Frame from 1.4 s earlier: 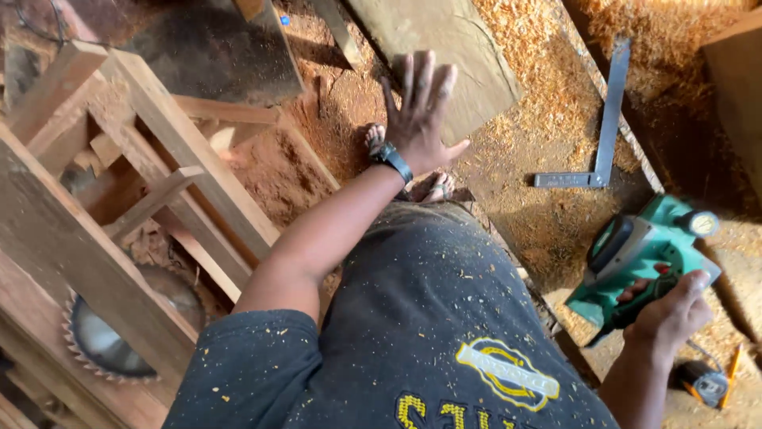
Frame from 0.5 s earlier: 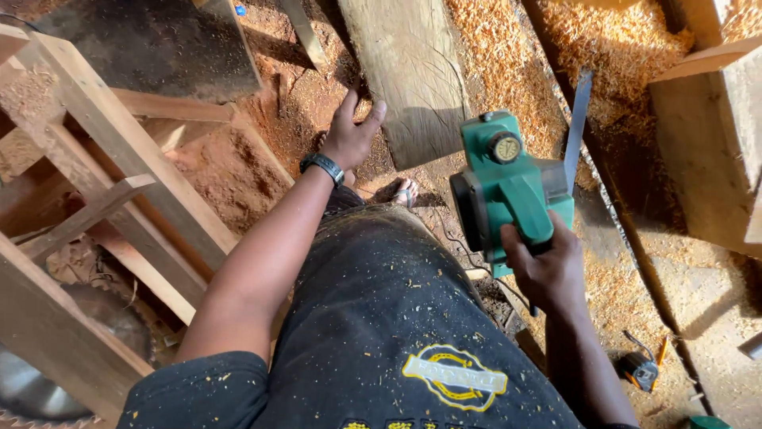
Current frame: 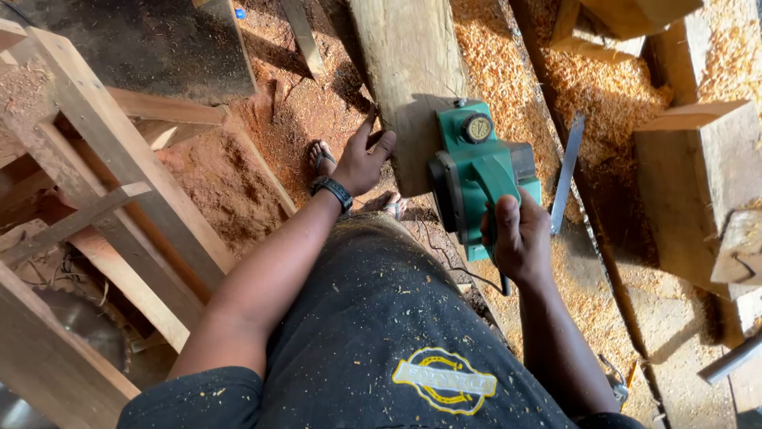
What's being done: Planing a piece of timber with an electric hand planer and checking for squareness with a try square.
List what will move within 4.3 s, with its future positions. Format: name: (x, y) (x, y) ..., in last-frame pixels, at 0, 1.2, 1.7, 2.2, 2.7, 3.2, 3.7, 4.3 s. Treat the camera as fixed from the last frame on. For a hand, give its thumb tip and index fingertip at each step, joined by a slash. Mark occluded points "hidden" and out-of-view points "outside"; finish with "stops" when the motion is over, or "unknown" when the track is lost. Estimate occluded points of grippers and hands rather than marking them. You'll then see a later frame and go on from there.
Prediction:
green electric hand planer: (483, 181) (477, 157) (483, 184) (456, 78) (449, 33) (487, 219) (470, 160) (433, 44)
right hand: (508, 194)/(486, 219) (495, 175)/(479, 201) (500, 211)/(482, 234) (481, 74)/(463, 113) (466, 15)/(457, 70) (506, 254)/(487, 268) (491, 181)/(474, 204) (458, 9)/(440, 53)

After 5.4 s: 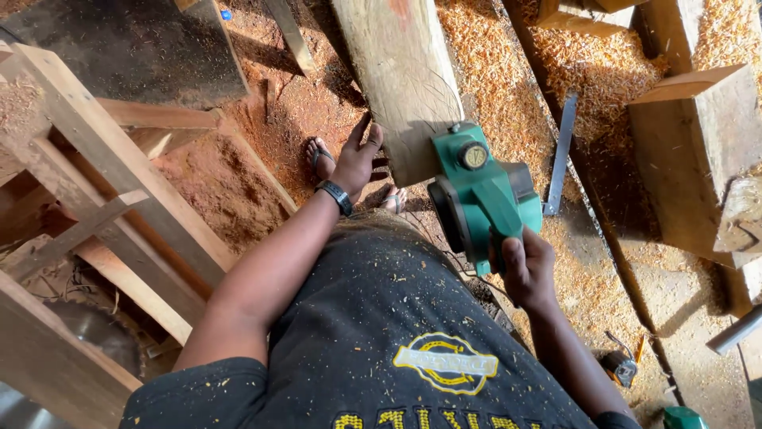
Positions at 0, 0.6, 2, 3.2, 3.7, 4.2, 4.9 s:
green electric hand planer: (482, 200) (452, 113) (487, 200) outside (466, 133) (477, 167) (465, 132)
left hand: (373, 121)/(364, 116) (381, 125)/(370, 118) (306, 236)/(282, 222) (284, 275)/(278, 289) (271, 135)/(266, 116) (326, 93)/(333, 89) (524, 49)/(481, 57)
right hand: (509, 237)/(490, 251) (475, 126)/(460, 161) (505, 231)/(492, 249) outside/(428, 19) (489, 150)/(480, 181) (500, 191)/(486, 214) (489, 147)/(473, 176)

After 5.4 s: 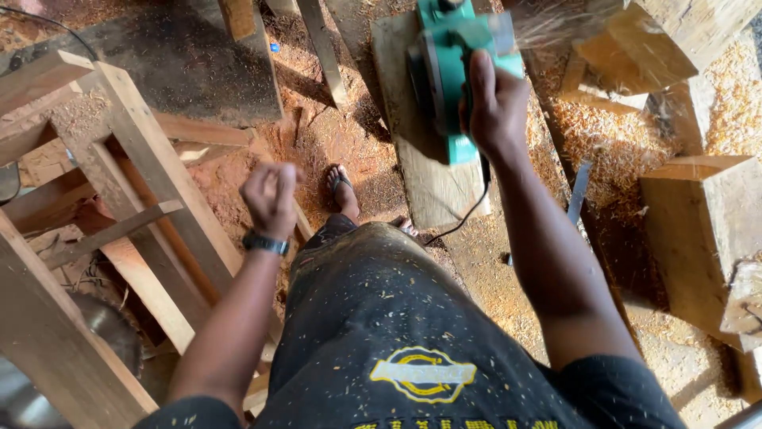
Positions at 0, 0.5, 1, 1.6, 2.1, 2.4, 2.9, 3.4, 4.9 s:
green electric hand planer: (458, 69) (470, 131) (496, 239) (478, 157) (433, 68) (444, 102) (493, 249) (482, 190) (457, 249)
left hand: (294, 166)/(297, 171) (329, 228)/(319, 224) (316, 222)/(308, 222) (305, 228)/(298, 229) (293, 244)/(288, 249) (297, 248)/(290, 251) (313, 229)/(307, 227) (305, 234)/(297, 235) (304, 225)/(297, 222)
right hand: (482, 55)/(464, 100) (489, 127)/(475, 166) (513, 275)/(496, 292) (493, 167)/(476, 198) (468, 27)/(465, 85) (477, 72)/(465, 121) (511, 285)/(495, 299) (500, 212)/(485, 237) (467, 287)/(458, 304)

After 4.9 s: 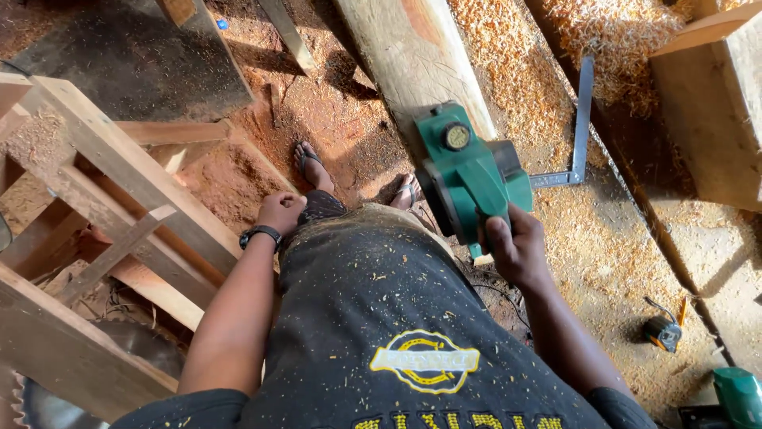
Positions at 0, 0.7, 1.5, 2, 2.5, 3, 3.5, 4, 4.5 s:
green electric hand planer: (470, 181) (405, 58) (455, 160) (446, 153) (367, 15) (452, 105) (475, 157) (423, 50) outside
left hand: (305, 201)/(298, 200) (291, 212)/(288, 215) (300, 205)/(293, 206) (305, 191)/(299, 192) (291, 206)/(292, 213) (294, 213)/(288, 215) (309, 172)/(304, 173) (296, 209)/(291, 214) (292, 210)/(292, 216)
right hand: (490, 217)/(483, 237) (427, 54)/(428, 96) (476, 191)/(474, 217) (465, 186)/(463, 209) (384, 2)/(399, 54) (474, 116)/(472, 152) (500, 187)/(489, 210) (443, 47)/(444, 90) outside

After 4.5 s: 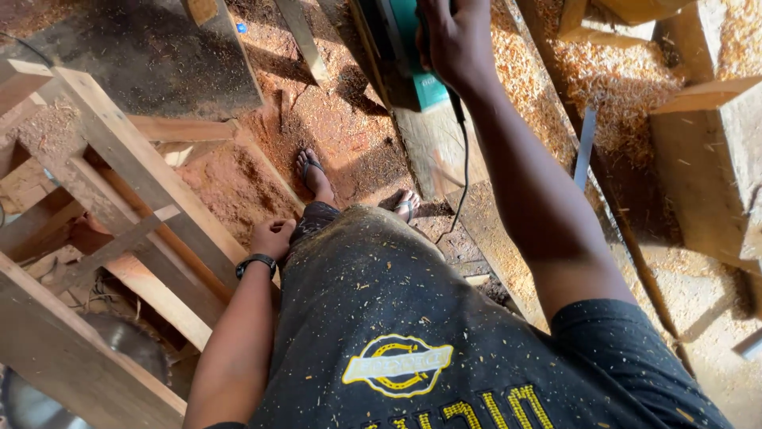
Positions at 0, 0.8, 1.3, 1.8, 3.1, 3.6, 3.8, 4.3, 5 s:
green electric hand planer: (407, 36) (499, 175) (473, 87) (430, 26) (442, 109) (398, 37) (411, 64) (463, 234) (433, 173)
left hand: (293, 220)/(292, 226) (315, 191)/(308, 192) (294, 221)/(288, 224) (287, 218)/(279, 221) (294, 223)/(288, 224) (290, 221)/(288, 226) (292, 222)/(286, 223) (306, 208)/(300, 207) (294, 219)/(285, 218)
right hand: outside/(430, 36) (516, 202)/(504, 228) (491, 84)/(479, 125) outside/(442, 32) (459, 113)/(454, 151) outside/(417, 32) (432, 22)/(422, 62) (475, 275)/(471, 291) (443, 204)/(440, 227)

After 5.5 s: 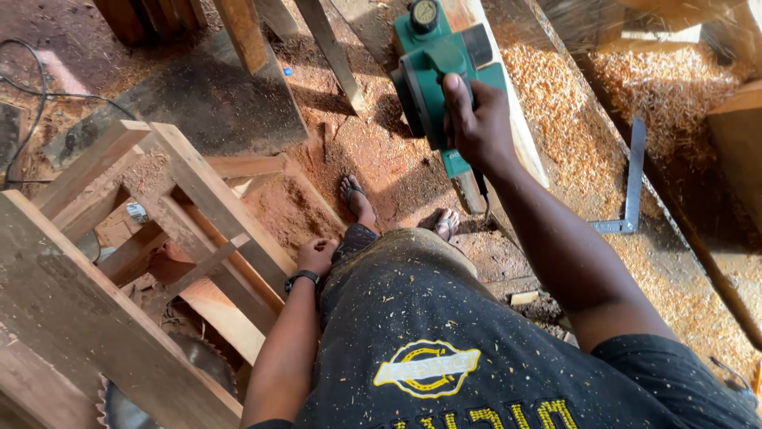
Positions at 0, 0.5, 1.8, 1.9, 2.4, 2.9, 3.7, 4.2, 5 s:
green electric hand planer: (443, 81) (442, 70) (457, 143) (451, 119) (418, 24) (536, 244) (506, 166) (469, 61) (553, 236)
left hand: (337, 239)/(332, 241) (337, 243)/(333, 247) (345, 225)/(341, 231) (340, 224)/(336, 231) (333, 235)/(331, 240) (345, 234)/(344, 240) (350, 233)/(348, 237) (356, 219)/(352, 220) (357, 230)/(346, 241)
right hand: (449, 77)/(450, 118) (452, 65)/(462, 104) (463, 148)/(466, 183) (454, 118)/(458, 155) outside/(427, 55) (548, 265)/(542, 289) (520, 169)/(512, 202) (477, 39)/(473, 88) (580, 258)/(570, 284)

